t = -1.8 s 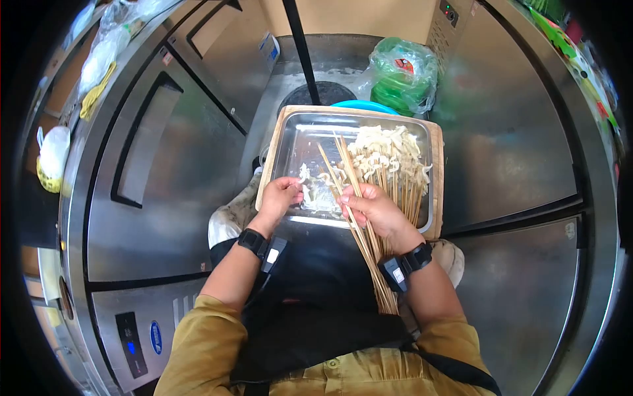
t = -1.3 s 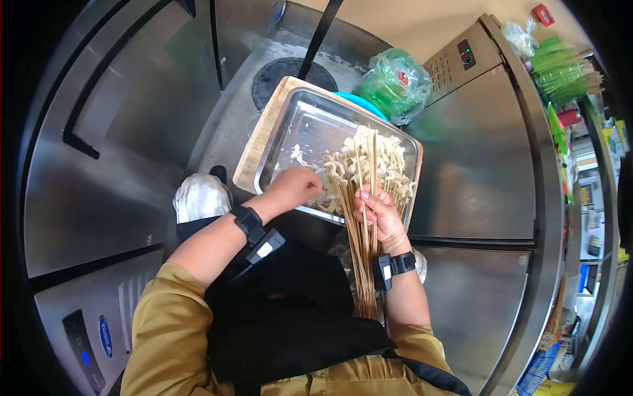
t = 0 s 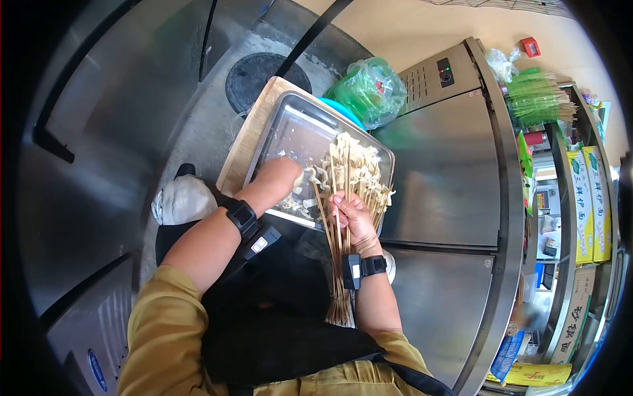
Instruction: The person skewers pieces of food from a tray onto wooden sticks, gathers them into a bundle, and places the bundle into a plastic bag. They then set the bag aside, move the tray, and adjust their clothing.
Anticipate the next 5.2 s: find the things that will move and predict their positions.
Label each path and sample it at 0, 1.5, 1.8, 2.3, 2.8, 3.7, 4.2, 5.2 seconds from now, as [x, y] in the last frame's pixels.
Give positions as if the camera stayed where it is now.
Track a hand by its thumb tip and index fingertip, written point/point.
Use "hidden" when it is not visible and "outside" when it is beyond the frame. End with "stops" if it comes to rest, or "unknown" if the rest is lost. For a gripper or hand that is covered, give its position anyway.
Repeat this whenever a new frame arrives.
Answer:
bundle of wooden skewers: [340, 236] [330, 244] [330, 240] [327, 229] [335, 242] [330, 234] stops
pale food strip: hidden [297, 157] [296, 157] [296, 150] [295, 142] [299, 139] [309, 151] [309, 170]
left hand: [289, 183]/[294, 174] [294, 158]/[293, 153] [295, 156]/[295, 155] [296, 152]/[295, 149] [296, 148]/[295, 144] [300, 145]/[303, 144] [308, 158]/[309, 155] [308, 159]/[312, 160]
right hand: [338, 197]/[334, 199] [315, 207]/[312, 209] [316, 207]/[316, 210] [314, 208]/[313, 207] [325, 208]/[319, 208] [319, 206]/[312, 206] stops

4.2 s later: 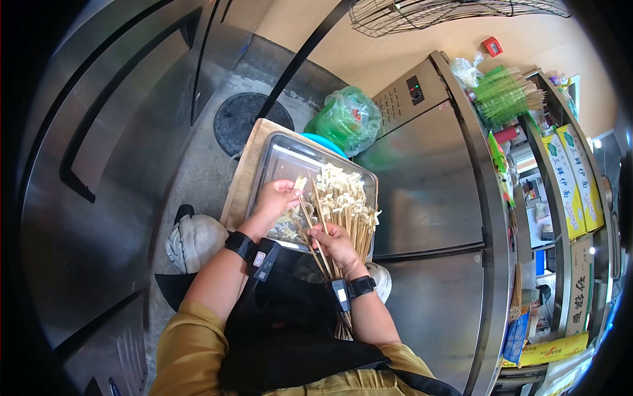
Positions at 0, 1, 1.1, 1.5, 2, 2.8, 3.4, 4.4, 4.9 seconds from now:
pale food strip: [300, 184] [302, 201] [304, 205] [303, 196] [301, 195] [309, 202] [309, 208] [308, 210] [306, 212]
left hand: [299, 191]/[300, 188] [300, 191]/[303, 193] [302, 195]/[305, 196] [295, 188]/[296, 184] [298, 187]/[301, 180] [307, 199]/[303, 189] [307, 206]/[305, 202] [301, 193]/[300, 188] [296, 191]/[296, 185]

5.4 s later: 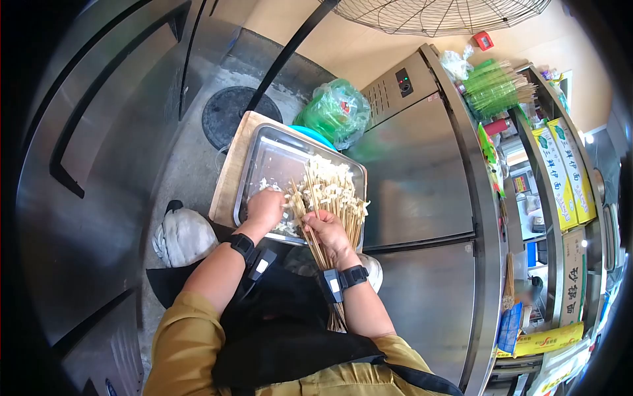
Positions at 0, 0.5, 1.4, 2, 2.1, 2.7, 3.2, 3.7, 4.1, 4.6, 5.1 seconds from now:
pale food strip: hidden [281, 175] [279, 167] [279, 172] [279, 173] [286, 188] [286, 184] [296, 193] [293, 204] [292, 200] [291, 195]
left hand: [279, 205]/[280, 203] [276, 177]/[280, 175] [282, 174]/[286, 172] [281, 174]/[281, 171] [280, 174]/[279, 169] [283, 182]/[284, 179] [284, 180]/[286, 176] [296, 193]/[290, 184] [289, 184]/[292, 181] [287, 185]/[287, 180] [279, 178]/[283, 178]

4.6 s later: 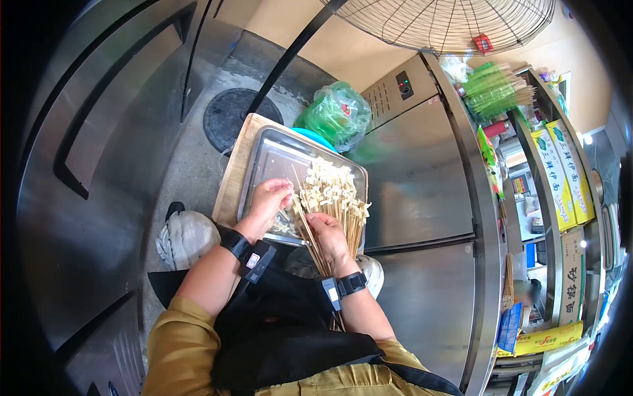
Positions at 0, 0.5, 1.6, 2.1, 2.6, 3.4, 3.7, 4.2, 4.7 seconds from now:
pale food strip: hidden hidden [285, 183] [280, 182] [277, 180] [288, 182] [287, 189] [295, 202] [291, 193]
left hand: [291, 187]/[290, 182] [283, 180]/[286, 180] [281, 186]/[280, 187] [284, 183]/[284, 180] [282, 177]/[280, 173] [291, 187]/[288, 187] [286, 183]/[283, 182] [294, 197]/[297, 197] [289, 188]/[290, 183]
right hand: [309, 215]/[303, 218] [304, 223]/[302, 224] stops

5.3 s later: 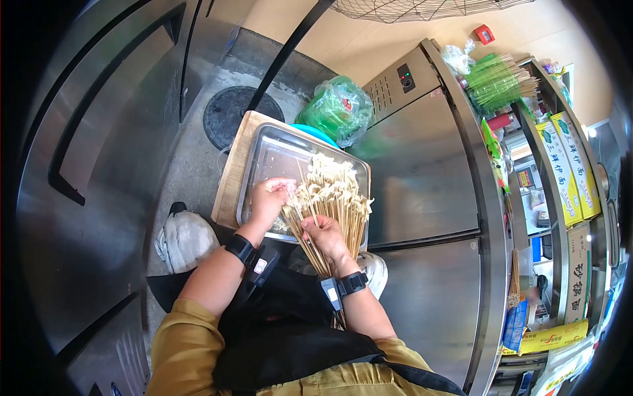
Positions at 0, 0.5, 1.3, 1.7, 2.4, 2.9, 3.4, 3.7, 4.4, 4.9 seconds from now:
bundle of wooden skewers: [318, 248] [318, 248] [318, 250] [314, 250] [314, 251] [317, 250] [334, 252] [338, 253] [346, 253] [329, 258]
pale food strip: [292, 190] [297, 198] [300, 203] [287, 209] [283, 207] [283, 207] hidden hidden hidden hidden
left hand: [290, 188]/[293, 182] [294, 199]/[291, 192] [305, 209]/[303, 207] [284, 175]/[284, 165] [284, 169]/[285, 157] [287, 169]/[286, 156] [309, 177]/[309, 163] [318, 180]/[315, 166] [326, 235]/[326, 229] [302, 226]/[303, 223]
right hand: [303, 222]/[302, 225] [305, 219]/[304, 223] [311, 219]/[304, 225] [305, 220]/[296, 226] [309, 217]/[297, 222] [305, 215]/[302, 217] [322, 215]/[322, 215] [331, 216]/[330, 217] [358, 223]/[354, 222] [325, 221]/[324, 221]

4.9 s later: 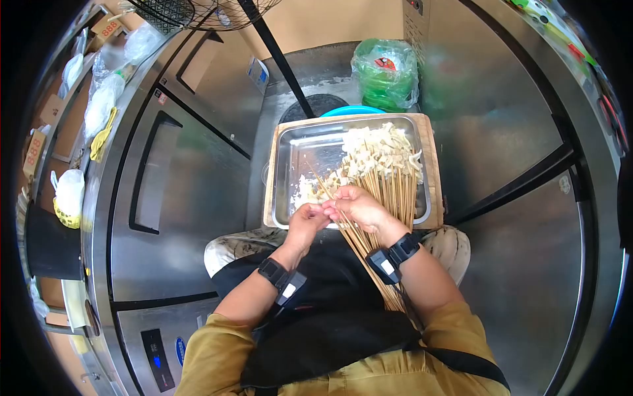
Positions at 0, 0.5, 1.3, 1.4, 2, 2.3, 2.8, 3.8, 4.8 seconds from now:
pale food strip: hidden [307, 191] [294, 180] [293, 176] [290, 176] [290, 175] [282, 168] [293, 175] [300, 180]
left hand: [324, 212]/[326, 208] [305, 201]/[308, 193] [290, 176]/[293, 176] [296, 176]/[297, 175] [298, 178]/[295, 171] [299, 177]/[296, 170] [283, 170]/[285, 166] [290, 173]/[291, 167] [295, 175]/[297, 168]
right hand: [332, 202]/[331, 202] [329, 209]/[331, 209] [324, 208]/[325, 211] [323, 207]/[324, 210] [323, 207]/[322, 211] stops

